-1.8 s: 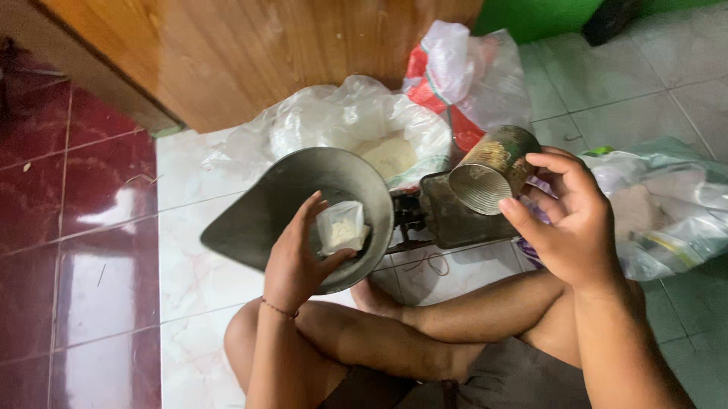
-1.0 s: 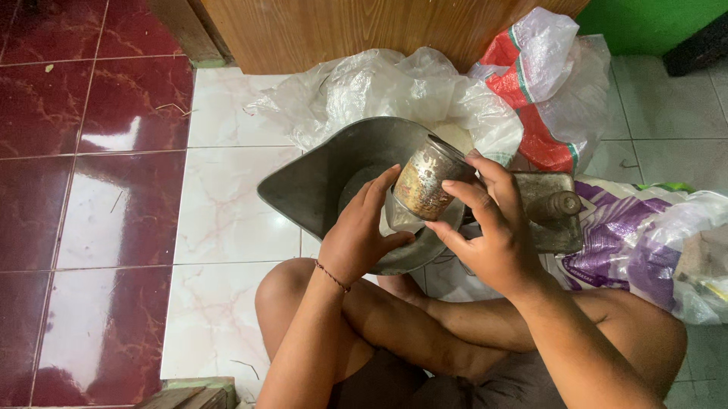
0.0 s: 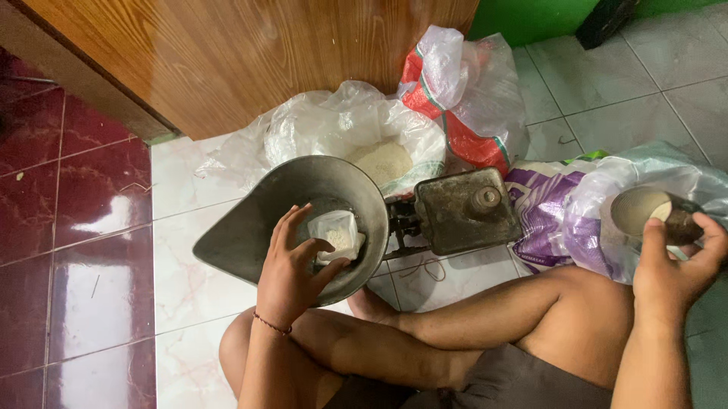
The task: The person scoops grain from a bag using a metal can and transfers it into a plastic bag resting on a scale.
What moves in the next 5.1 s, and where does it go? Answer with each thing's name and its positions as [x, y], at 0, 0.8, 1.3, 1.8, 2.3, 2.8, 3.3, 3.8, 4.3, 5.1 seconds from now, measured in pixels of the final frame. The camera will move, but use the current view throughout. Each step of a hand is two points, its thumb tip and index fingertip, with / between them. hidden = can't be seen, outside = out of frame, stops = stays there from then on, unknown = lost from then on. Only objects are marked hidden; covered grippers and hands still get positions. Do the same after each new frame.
rusty metal can: [656, 216] [600, 210] [619, 208] [651, 225] [601, 190] [376, 187] [332, 205] [337, 199] [565, 188] [601, 206]
left hand: [347, 260]/[330, 253] [355, 259]/[348, 252] [356, 263]/[347, 248] [338, 254]/[335, 238] [336, 248]/[329, 233] [318, 232]/[305, 221] [319, 240]/[295, 215] [304, 238]/[296, 216] [300, 253]/[324, 232] [307, 253]/[321, 253]
right hand: [656, 225]/[694, 216] [583, 222]/[602, 200] [621, 203]/[637, 190] [680, 229]/[694, 225] [622, 219]/[661, 188] [377, 224]/[407, 176] [336, 241]/[339, 209] [339, 238]/[350, 201] [581, 212]/[593, 182] [589, 207]/[618, 189]

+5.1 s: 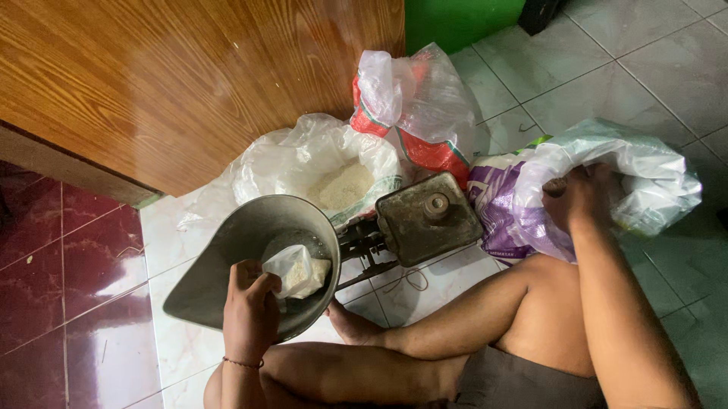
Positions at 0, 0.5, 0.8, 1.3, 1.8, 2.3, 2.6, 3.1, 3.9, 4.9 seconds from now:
rusty metal can: [556, 187] [564, 185] [571, 191] [604, 191] [348, 212] [269, 241] [266, 246] [260, 249] [591, 193] [575, 170]
right hand: [545, 190]/[569, 168] [551, 188]/[563, 196] [578, 181]/[588, 176] [622, 203]/[650, 188] [364, 244]/[374, 204] [285, 277]/[274, 240] [284, 279]/[270, 249] [283, 279]/[267, 258] [607, 210]/[617, 193] [549, 178]/[585, 153]

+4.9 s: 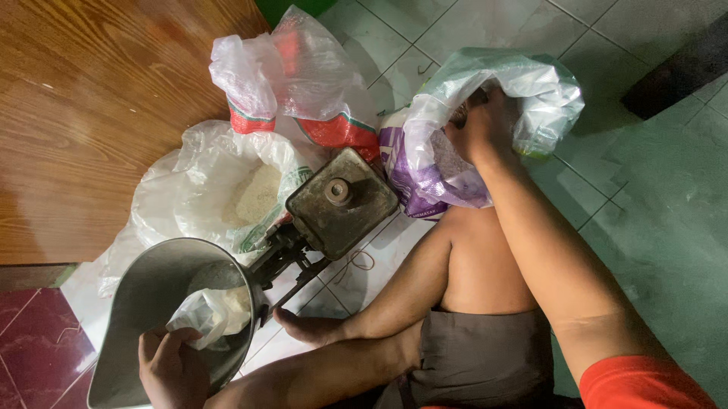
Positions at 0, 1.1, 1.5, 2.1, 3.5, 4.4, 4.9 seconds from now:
rusty metal can: [468, 109] [481, 130] [482, 124] [476, 124] [157, 288] [138, 321] [182, 281]
small clear plastic bag of grain: [210, 315] [213, 313] [215, 313] [211, 315] [192, 328] [195, 333] [192, 326]
left hand: [181, 350]/[198, 336] [183, 349]/[200, 335] [187, 349]/[201, 336] [185, 351]/[199, 337] [181, 349]/[180, 339] stops
right hand: [446, 125]/[472, 89] [477, 140]/[495, 107] [471, 145]/[485, 115] [469, 150]/[481, 125] [191, 317]/[168, 283] [176, 340]/[140, 336] [209, 306]/[201, 254]

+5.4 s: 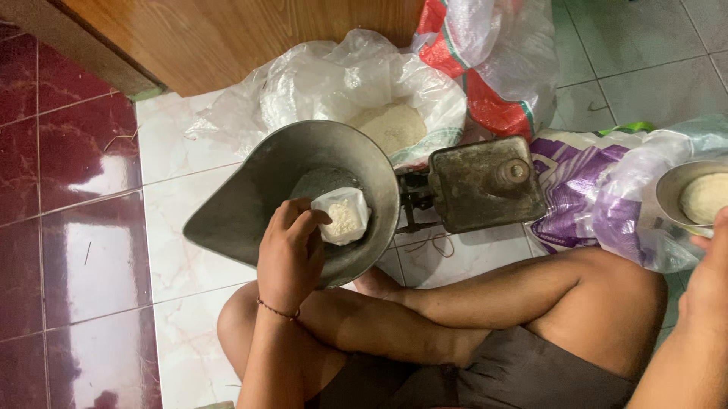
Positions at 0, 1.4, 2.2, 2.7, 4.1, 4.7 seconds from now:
rusty metal can: [698, 198] [649, 165] [698, 195] [675, 196] [334, 183] [511, 183]
left hand: [310, 230]/[325, 221] [293, 226]/[314, 217] [299, 222]/[319, 215] [313, 227]/[329, 218] [309, 223]/[320, 218] [307, 228]/[320, 222]
right hand: [717, 215]/[693, 220] [619, 167]/[650, 149] [678, 203]/[720, 182] [684, 222]/outside [350, 222]/[345, 197] [550, 208]/[544, 170]

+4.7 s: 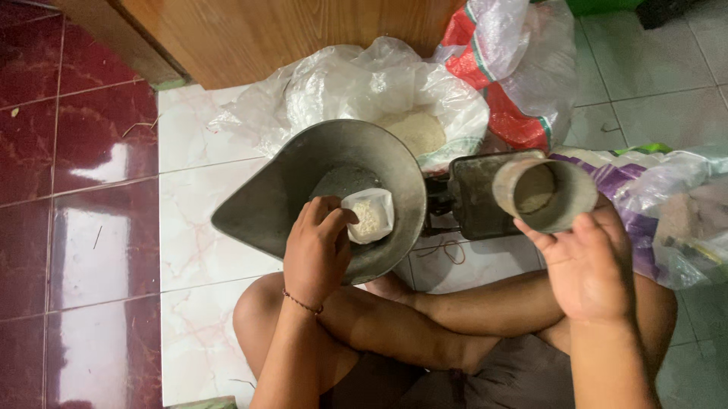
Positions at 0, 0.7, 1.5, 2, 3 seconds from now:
rusty metal can: [544, 195] [674, 209] [651, 204] [664, 207] outside
small clear plastic bag of grain: [369, 216] [374, 216] [352, 212] [354, 212] [366, 213]
left hand: [338, 226]/[352, 221] [337, 225]/[355, 220] [321, 220]/[339, 217] [322, 220]/[341, 215] [330, 221]/[348, 217]
right hand: [583, 222]/[577, 185] [651, 216]/[689, 199] [639, 213]/[660, 195] [650, 205]/[672, 192] [716, 229]/outside

